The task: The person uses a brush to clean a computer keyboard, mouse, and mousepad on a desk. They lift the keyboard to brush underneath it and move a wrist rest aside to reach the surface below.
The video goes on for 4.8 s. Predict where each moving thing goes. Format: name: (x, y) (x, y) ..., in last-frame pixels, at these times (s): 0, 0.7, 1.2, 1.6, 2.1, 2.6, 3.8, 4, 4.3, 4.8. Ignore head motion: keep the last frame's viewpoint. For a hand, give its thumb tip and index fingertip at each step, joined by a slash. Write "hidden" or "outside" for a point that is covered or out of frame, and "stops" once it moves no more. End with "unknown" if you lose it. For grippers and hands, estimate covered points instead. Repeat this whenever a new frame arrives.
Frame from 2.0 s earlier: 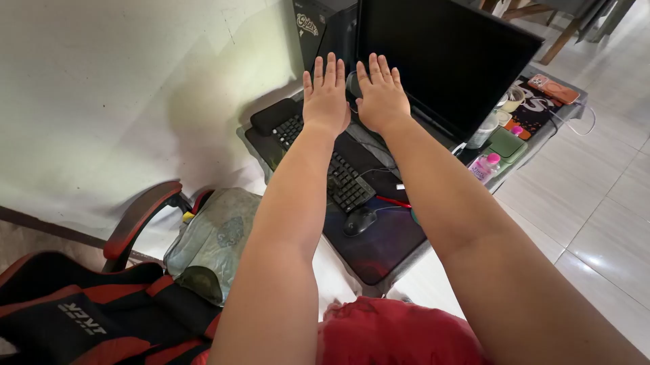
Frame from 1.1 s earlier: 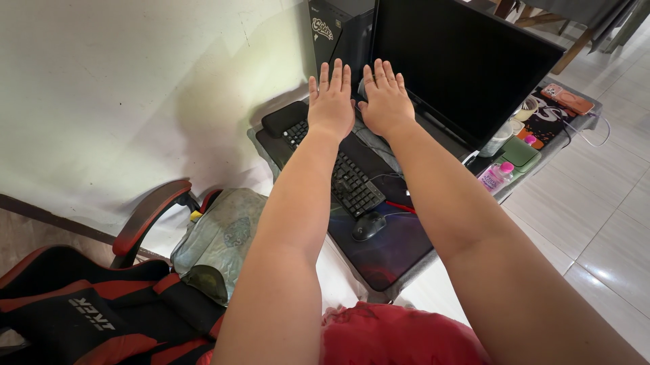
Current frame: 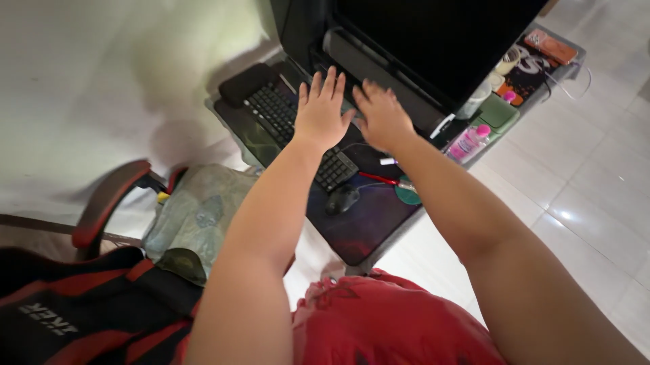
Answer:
red-handled brush: (391, 181) (391, 181) (391, 181) (391, 181) (391, 181) (391, 181) (336, 132) (333, 139) (317, 147) (300, 142)
small white stick-shaped device: (388, 161) (387, 181) (398, 183) (474, 174) (457, 160) (436, 155) stops
left hand: (352, 114)/(341, 74) (360, 210)/(350, 187) (375, 201)/(366, 182) (413, 188)/(411, 172) (409, 187)/(408, 173) (371, 173)/(369, 160) (294, 167)/(297, 158) (302, 164)/(291, 169) (304, 174)/(298, 174) (305, 166)/(296, 158)
right hand: (359, 123)/(358, 89) (384, 195)/(379, 184) (393, 192)/(391, 183) (462, 177)/(469, 174) (442, 171)/(453, 166) (427, 178)/(432, 170) (359, 159)/(358, 157) (354, 163)/(353, 165) (339, 176)/(342, 167) (337, 178)/(335, 162)

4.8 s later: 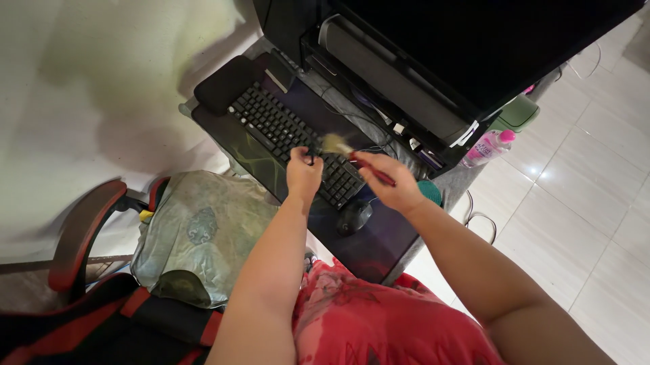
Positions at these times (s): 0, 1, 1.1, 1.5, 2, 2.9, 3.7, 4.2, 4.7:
red-handled brush: (356, 159) (367, 152) (387, 149) (394, 163) (402, 170) (321, 205) (205, 227) (180, 251) (190, 202)
thin-framed eyeglasses: (318, 151) (334, 151) (336, 146) (340, 142) (339, 121) (286, 190) (207, 209) (198, 200) (187, 197)
left hand: (317, 157)/(306, 150) (324, 144)/(328, 137) (322, 141)/(324, 135) (323, 137)/(323, 131) (326, 126)/(324, 119) (287, 169)/(283, 161) (228, 182)/(226, 172) (221, 181)/(219, 174) (214, 179)/(212, 173)
right hand: (363, 172)/(360, 155) (368, 162)/(365, 147) (382, 153)/(381, 142) (386, 165)/(383, 154) (400, 172)/(392, 159) (335, 176)/(325, 166) (259, 200)/(252, 191) (244, 222)/(234, 216) (245, 180)/(234, 169)

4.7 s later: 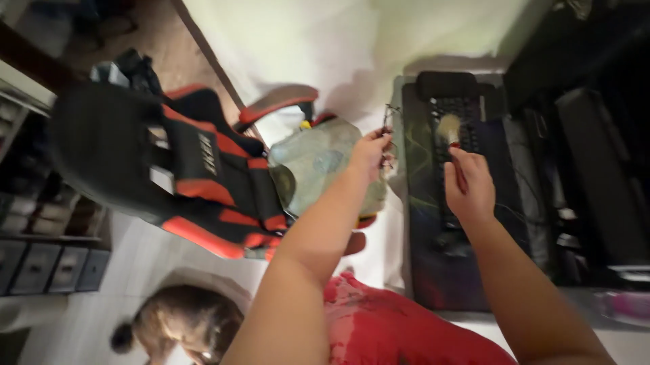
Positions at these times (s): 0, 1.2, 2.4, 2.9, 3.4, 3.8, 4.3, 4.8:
black computer keyboard: (453, 158) (453, 158) (453, 158) (453, 158) (453, 158) (453, 158) (413, 142) (408, 143)
red-handled brush: (455, 150) (546, 277) (544, 279) (492, 231) (447, 163) (444, 162) stops
thin-framed eyeglasses: (389, 137) (545, 202) (554, 191) hidden hidden hidden hidden hidden
left hand: (387, 138)/(389, 133) (556, 202)/(533, 182) (567, 197)/(537, 191) (425, 141)/(421, 150) (385, 146)/(380, 153) (397, 122)/(386, 125) (393, 101)/(398, 111) (393, 85)/(390, 101)
right hand: (444, 164)/(448, 150) (550, 293)/(546, 277) (549, 291)/(543, 277) (497, 234)/(490, 227) (444, 162)/(442, 158) (433, 168)/(440, 161) (436, 164)/(438, 160) (440, 166)/(440, 161)

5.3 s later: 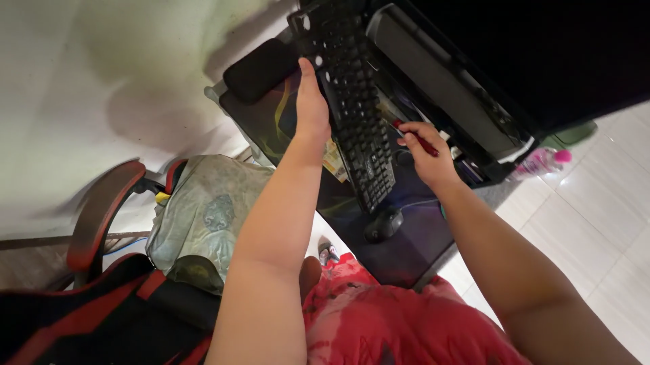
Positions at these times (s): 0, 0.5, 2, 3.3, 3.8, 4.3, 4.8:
black computer keyboard: (350, 109) (342, 107) (372, 143) (350, 155) (347, 151) (343, 147) (347, 152)
red-handled brush: (403, 128) (421, 92) (434, 108) (409, 145) (393, 199) (399, 207) (422, 195)
left hand: (298, 63)/(321, 56) (285, 75)/(315, 69) (292, 96)/(313, 80) (327, 45)/(335, 43) (332, 34)/(339, 34) (322, 26)/(329, 29) (324, 30)/(330, 33)
right hand: (405, 136)/(400, 129) (427, 105)/(427, 92) (447, 116)/(429, 99) (411, 165)/(408, 139) (395, 230)/(393, 213) (397, 223)/(395, 206) (412, 214)/(410, 196)

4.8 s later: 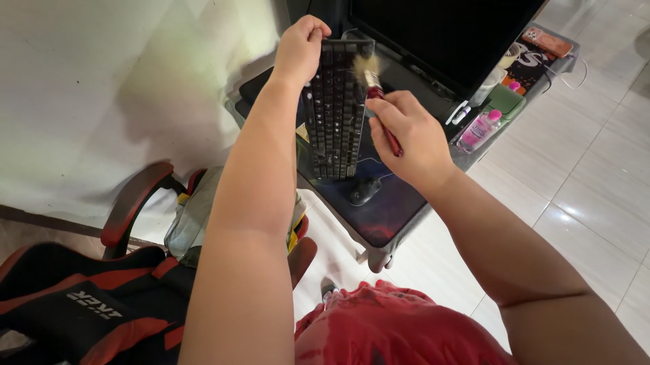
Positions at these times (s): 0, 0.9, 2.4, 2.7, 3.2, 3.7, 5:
black computer keyboard: (336, 114) (335, 112) (329, 113) (327, 113) (322, 110) (327, 110) (328, 106)
red-handled brush: (378, 99) (380, 164) (350, 179) (356, 189) (363, 170) (349, 183) (353, 187)
left hand: (318, 27)/(322, 30) (317, 28)/(321, 32) (310, 30)/(315, 34) (304, 32)/(309, 37) (299, 28)/(304, 34) (306, 21)/(308, 34) (305, 24)/(306, 34)
right hand: (374, 118)/(370, 100) (381, 166)/(377, 154) (352, 198)/(345, 184) (354, 199)/(347, 188) (365, 194)/(361, 183) (349, 200)/(344, 188) (352, 204)/(345, 191)

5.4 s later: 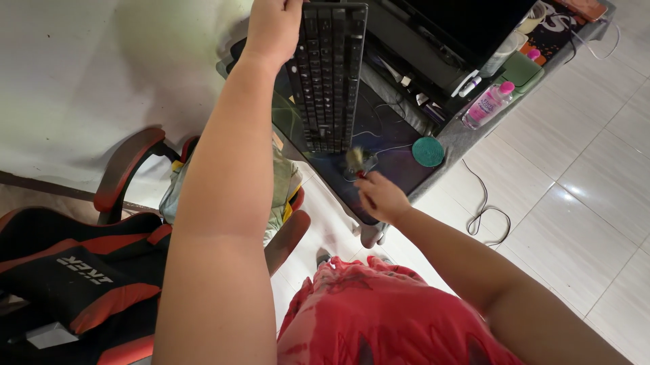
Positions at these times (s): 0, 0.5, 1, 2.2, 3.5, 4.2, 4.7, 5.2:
black computer keyboard: (327, 82) (325, 74) (330, 74) (335, 84) (347, 86) (353, 91) (353, 81) (351, 83)
red-handled brush: (362, 176) (364, 160) (357, 173) (344, 162) (329, 160) (338, 172) (338, 161) (340, 163)
left hand: outside outside/(292, 5) outside/(293, 8) outside/(312, 5) (325, 12)/(320, 18) (307, 19)/(316, 11) (304, 9)/(307, 7) (304, 10)/(313, 14)
right hand: (359, 189)/(353, 179) (365, 180)/(361, 170) (358, 184)/(353, 174) (345, 183)/(339, 174) (330, 183)/(324, 172) (339, 187)/(335, 182) (340, 185)/(334, 173) (341, 187)/(336, 178)

